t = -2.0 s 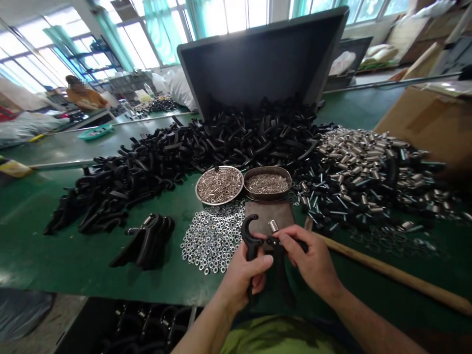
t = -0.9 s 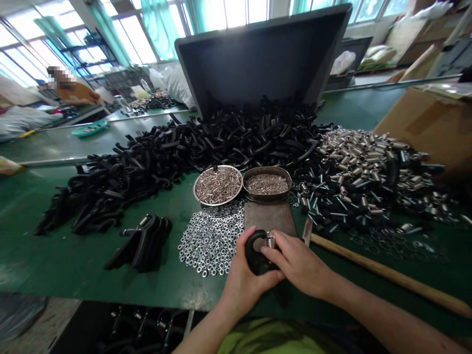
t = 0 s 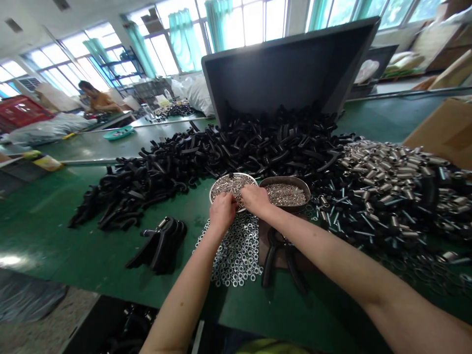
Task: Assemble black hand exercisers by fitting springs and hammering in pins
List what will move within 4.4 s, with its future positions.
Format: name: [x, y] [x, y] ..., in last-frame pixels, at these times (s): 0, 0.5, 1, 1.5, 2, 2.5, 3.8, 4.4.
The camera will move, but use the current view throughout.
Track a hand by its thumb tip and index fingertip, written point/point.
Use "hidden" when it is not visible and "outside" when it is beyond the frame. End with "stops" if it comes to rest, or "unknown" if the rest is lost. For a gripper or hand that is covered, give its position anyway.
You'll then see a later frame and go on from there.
wooden-handled hammer: [421, 305] [421, 305] [421, 305] [415, 304] [425, 301] [364, 277] [399, 292] [399, 292]
left hand: [236, 204]/[235, 204] [242, 209]/[239, 214] [273, 240]/[272, 245] [282, 240]/[281, 243] [284, 243]/[281, 244] [278, 256]/[273, 240] [276, 207]/[277, 205] [279, 197]/[280, 197]
right hand: [242, 198]/[243, 199] [274, 209]/[267, 207] [283, 221]/[282, 225] [331, 256]/[331, 251] [362, 262]/[348, 250] [321, 252]/[304, 236] [284, 200]/[288, 199] [294, 223]/[291, 223]

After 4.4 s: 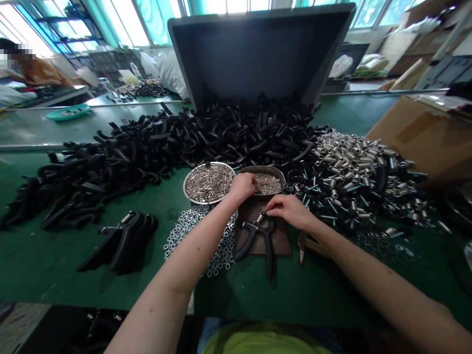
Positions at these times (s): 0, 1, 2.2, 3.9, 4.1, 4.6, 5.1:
black hand exerciser: [258, 236] [262, 239] [264, 239] [109, 233] [101, 237] stops
wooden-handled hammer: [347, 263] [347, 263] [328, 244] [341, 267] [359, 270] stops
left hand: [256, 186]/[257, 186] [263, 230]/[261, 229] [263, 230]/[260, 226] [116, 223]/[112, 219] [193, 179]/[196, 176] [235, 154]/[237, 151] [205, 154]/[204, 148]
right hand: [268, 211]/[266, 211] [280, 223]/[275, 216] [305, 225]/[295, 207] [331, 259]/[319, 246] [318, 249]/[309, 238] [319, 213]/[310, 211] [293, 200]/[296, 203]

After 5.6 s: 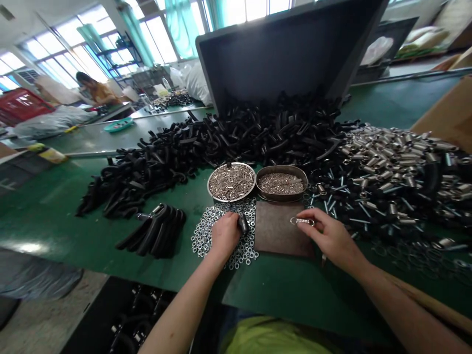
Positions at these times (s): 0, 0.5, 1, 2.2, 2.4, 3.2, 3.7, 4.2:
black plastic handle: [242, 225] [245, 231] [266, 253] [273, 265] [268, 250] [277, 248] [269, 250] [276, 251]
steel coil spring: [302, 221] [291, 239] [289, 234] [292, 242] [282, 224] [286, 225] [270, 221] [266, 220]
left hand: [235, 224]/[240, 224] [268, 235]/[265, 227] [278, 247]/[282, 242] [292, 258]/[289, 258] [281, 232]/[285, 240] [284, 230]/[288, 247] [265, 221]/[281, 239] [269, 224]/[275, 231]
right hand: [300, 222]/[298, 219] [287, 242]/[289, 237] [285, 236]/[286, 229] [311, 202]/[307, 205] [309, 201]/[307, 203] [298, 218]/[292, 216] [331, 180]/[321, 179] [297, 231]/[286, 227]

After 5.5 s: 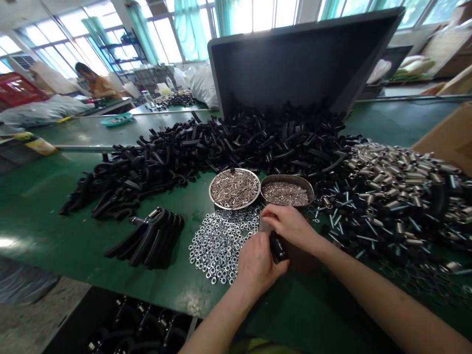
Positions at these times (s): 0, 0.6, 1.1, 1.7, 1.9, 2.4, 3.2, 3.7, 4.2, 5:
wooden-handled hammer: [449, 330] [449, 330] [449, 330] [449, 330] [449, 330] [449, 330] [449, 330] [449, 330] [447, 333] [408, 318]
black plastic handle: [274, 246] [277, 249] [279, 253] [280, 253] [277, 248] [264, 257] [275, 255] [280, 257] stops
steel coil spring: hidden hidden hidden [287, 239] [287, 237] [274, 229] [285, 227] [295, 246] stops
adjusting screw with black knob: [280, 250] [284, 250] [284, 252] [285, 257] [287, 248] [275, 239] [286, 239] [288, 262] [288, 260] [287, 258]
left hand: [285, 259]/[272, 239] [288, 267]/[277, 240] [287, 270]/[279, 244] [292, 269]/[286, 238] [297, 260]/[283, 237] [259, 228]/[271, 240] [276, 234]/[283, 236] [292, 277]/[288, 245] [291, 277]/[283, 249] [292, 276]/[281, 247]
right hand: [262, 218]/[262, 221] [251, 208]/[249, 211] [285, 237]/[278, 237] [331, 242]/[322, 240] [302, 204]/[298, 207] [286, 197]/[289, 197] [290, 238]/[288, 233] [315, 254]/[306, 248] [368, 277]/[355, 262] [350, 278]/[339, 256]

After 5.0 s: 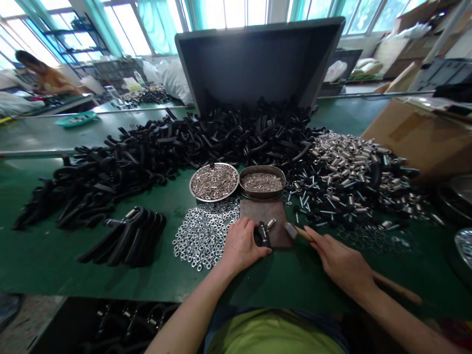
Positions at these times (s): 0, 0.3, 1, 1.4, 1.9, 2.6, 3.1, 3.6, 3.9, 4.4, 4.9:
wooden-handled hammer: [350, 264] [358, 255] stops
black plastic handle: [259, 235] [262, 230] [285, 245] [293, 240] [281, 260] [268, 263] [269, 269] [270, 251] [268, 245] stops
black hooked handle: hidden hidden hidden [149, 159] [251, 242] [245, 246] [244, 251] [253, 236] [247, 238] stops
steel coil spring: [271, 224] [274, 213] [285, 223] [290, 218] [271, 222] [262, 229] [262, 232] [264, 221] [260, 219] stops
adjusting screw with black knob: [265, 237] [273, 230] [290, 237] [303, 230] [296, 242] [281, 243] [277, 236] [273, 230] stops
left hand: [269, 251]/[259, 229] [282, 242]/[263, 224] [163, 175]/[160, 169] [159, 157]/[152, 158] [283, 254]/[262, 230] [270, 245]/[250, 217] [269, 261]/[246, 222] [267, 240]/[259, 211] [214, 191]/[212, 188] [217, 187]/[216, 185] [215, 180]/[215, 180]
right hand: [314, 244]/[306, 229] [298, 238]/[293, 218] [280, 231]/[277, 230] [289, 224]/[286, 224] [281, 230]/[274, 235] [283, 242]/[276, 237] [258, 237]/[263, 246] [261, 226]/[268, 230] [236, 189]/[236, 192] [230, 179]/[229, 179] [261, 205]/[262, 208]

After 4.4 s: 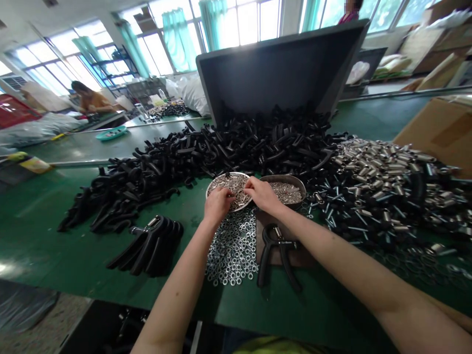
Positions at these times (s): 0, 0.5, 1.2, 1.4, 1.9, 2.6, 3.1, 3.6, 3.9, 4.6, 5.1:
wooden-handled hammer: [404, 287] [404, 287] [409, 290] [407, 290] [352, 263] [360, 291] [419, 310] [384, 287] stops
black plastic handle: [288, 265] [288, 265] [286, 266] [287, 264] [287, 265] [285, 266] [265, 248] [268, 252] stops
black hooked handle: [265, 254] [265, 254] [266, 249] [266, 247] [266, 247] [263, 252] [268, 239] [289, 254] [291, 259] stops
adjusting screw with black knob: [291, 244] [291, 244] [295, 247] [295, 247] [295, 247] [274, 240] [260, 235] [265, 237] stops
left hand: [232, 197]/[232, 195] [231, 191]/[231, 191] [271, 243]/[277, 231] [275, 240]/[283, 234] [277, 243]/[277, 240] [267, 256]/[266, 246] [273, 246]/[275, 234] [297, 275]/[289, 253] [276, 208]/[278, 204] [279, 191]/[276, 193] [268, 211]/[265, 212]
right hand: [246, 189]/[245, 190] [279, 218]/[280, 222] [329, 247]/[328, 244] [354, 263]/[357, 260] [311, 235]/[296, 222] [319, 262]/[301, 242] [356, 266]/[346, 254] [279, 198]/[282, 196] [287, 193]/[285, 194] [293, 220]/[289, 220] [287, 226]/[286, 228]

